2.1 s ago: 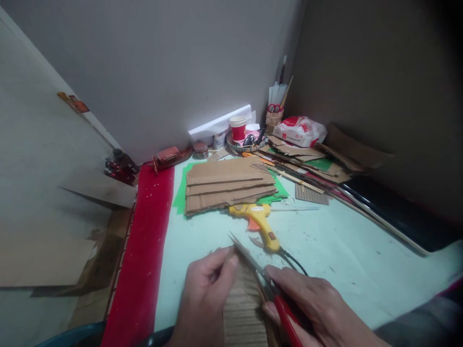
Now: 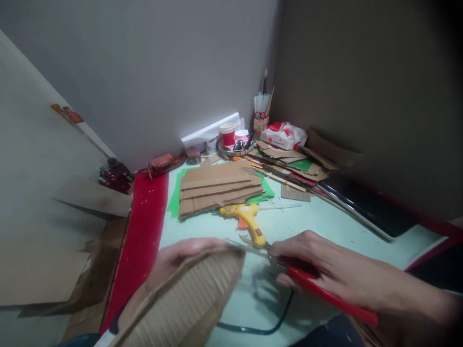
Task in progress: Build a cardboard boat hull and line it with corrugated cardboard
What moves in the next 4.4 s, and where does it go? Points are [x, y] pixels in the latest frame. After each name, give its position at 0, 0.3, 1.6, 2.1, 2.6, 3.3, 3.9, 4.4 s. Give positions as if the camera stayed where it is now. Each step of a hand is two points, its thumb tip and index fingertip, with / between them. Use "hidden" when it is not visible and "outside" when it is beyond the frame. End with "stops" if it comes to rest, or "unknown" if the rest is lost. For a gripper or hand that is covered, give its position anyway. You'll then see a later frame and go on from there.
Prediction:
cardboard boat hull: [181, 308] hidden [141, 246] [149, 244] [137, 243] [151, 231] [157, 236] [239, 277]
large red-handled scissors: [293, 271] [274, 255] [250, 275] [258, 273] [277, 242] [307, 217] [319, 212] [319, 212]
right hand: [278, 280]/[276, 280] [252, 251]/[260, 259] [238, 272]/[233, 247] [242, 263]/[242, 274] [267, 238]/[266, 232] [297, 225]/[293, 217] [237, 226]/[243, 245] [248, 227]/[256, 238]

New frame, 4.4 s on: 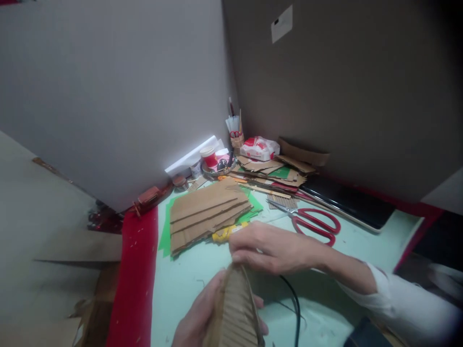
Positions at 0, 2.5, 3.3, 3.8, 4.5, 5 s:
cardboard boat hull: [234, 320] outside outside outside outside outside
large red-handled scissors: [307, 218] hidden [251, 329] [247, 326] [260, 330] [274, 317]
left hand: [215, 269]/[242, 274] [219, 287]/[228, 292] [221, 293]/[228, 304] [221, 290]/[226, 304] [229, 297]/[230, 319] [234, 302]/[244, 311]

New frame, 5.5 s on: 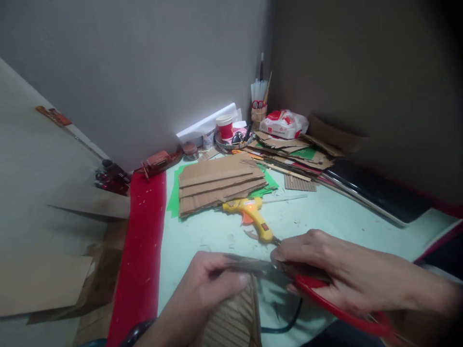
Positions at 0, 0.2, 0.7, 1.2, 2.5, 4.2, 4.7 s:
cardboard boat hull: [233, 326] [235, 331] [240, 335] [156, 230] [137, 254] [147, 256] [141, 262]
large red-handled scissors: [299, 280] [306, 285] [322, 299] [284, 248] [278, 267] [277, 263] [284, 265]
left hand: [254, 279]/[269, 265] [256, 285]/[272, 282] [263, 307]/[288, 321] [172, 232]/[177, 222] [171, 247]/[174, 217] [173, 251]/[195, 220] [181, 254]/[201, 230]
right hand: [293, 284]/[277, 281] [291, 309]/[286, 289] [311, 301]/[315, 316] [265, 239]/[271, 250] [259, 267]/[268, 280] [254, 264]/[261, 269] [259, 264]/[275, 275]

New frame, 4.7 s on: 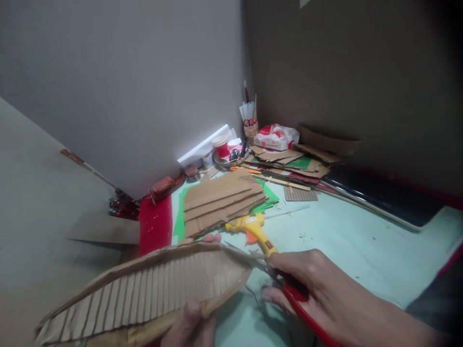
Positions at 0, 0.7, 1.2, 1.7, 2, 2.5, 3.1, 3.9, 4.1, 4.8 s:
cardboard boat hull: [148, 295] [180, 280] [199, 281] [205, 281] [207, 284] [213, 285] [219, 278] [219, 228] [224, 225] [240, 228]
large red-handled scissors: [287, 288] [292, 287] [292, 294] [298, 295] [295, 292] [296, 289] [295, 278] [283, 220] stops
left hand: [185, 283]/[204, 255] [187, 278]/[206, 245] [164, 255]/[174, 242] [175, 255]/[188, 246] [176, 256]/[188, 246] [181, 256]/[193, 245] [189, 254]/[199, 242] [178, 200]/[183, 193] [186, 199]/[193, 191] [205, 200]/[210, 192]
right hand: [261, 290]/[279, 300] [270, 290]/[284, 302] [269, 306]/[274, 288] [277, 291]/[283, 296] [275, 293]/[283, 289] [297, 284]/[283, 277] [299, 274]/[283, 271] [293, 221]/[270, 214] [292, 219]/[287, 224] [293, 217]/[285, 220]

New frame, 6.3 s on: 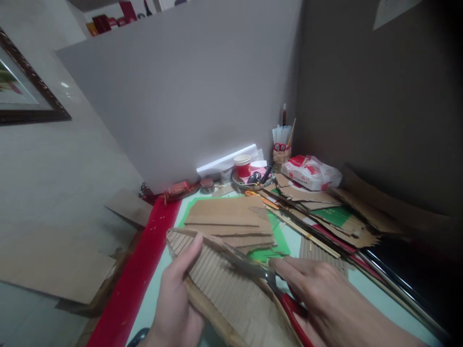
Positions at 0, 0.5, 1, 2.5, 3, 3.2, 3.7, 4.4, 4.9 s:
cardboard boat hull: [231, 296] [232, 299] [233, 303] [239, 306] [241, 308] [243, 309] [245, 310] [235, 302] [233, 304]
large red-handled scissors: [281, 294] [278, 290] [278, 292] [277, 294] [273, 296] [273, 298] [277, 294] [277, 287] [267, 292]
left hand: [206, 235]/[215, 232] [209, 235]/[218, 231] [212, 238]/[221, 232] [203, 238]/[227, 237] unknown
right hand: [293, 300]/[277, 300] [294, 295]/[275, 288] [288, 289]/[273, 293] [284, 291]/[272, 302] [286, 292]/[269, 299] [288, 294]/[269, 299] [280, 289]/[270, 291] [276, 288]/[256, 261] [262, 340]/[248, 266]

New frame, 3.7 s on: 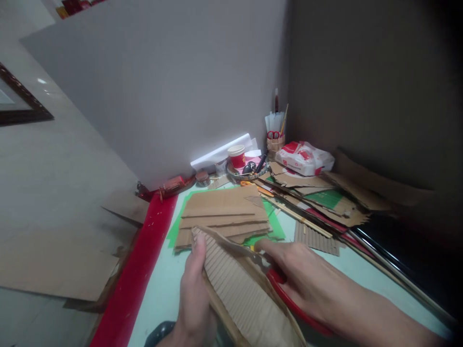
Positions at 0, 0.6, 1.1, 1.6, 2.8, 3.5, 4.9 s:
cardboard boat hull: [243, 293] [233, 286] [231, 288] [231, 294] [229, 289] [231, 294] [236, 309]
large red-handled scissors: [273, 276] [272, 270] [263, 275] [262, 281] [261, 282] [262, 288] [271, 266]
left hand: [209, 233]/[219, 225] [198, 223]/[211, 215] [196, 228]/[213, 222] [209, 236]/[221, 225] [203, 233]/[232, 231] [207, 238]/[228, 232] [217, 236]/[224, 244]
right hand: [276, 271]/[267, 274] [271, 270]/[253, 247] [259, 318]/[245, 252] [247, 294]/[250, 278] [258, 316]/[255, 283] [247, 296]/[252, 290] [246, 284]/[255, 285]

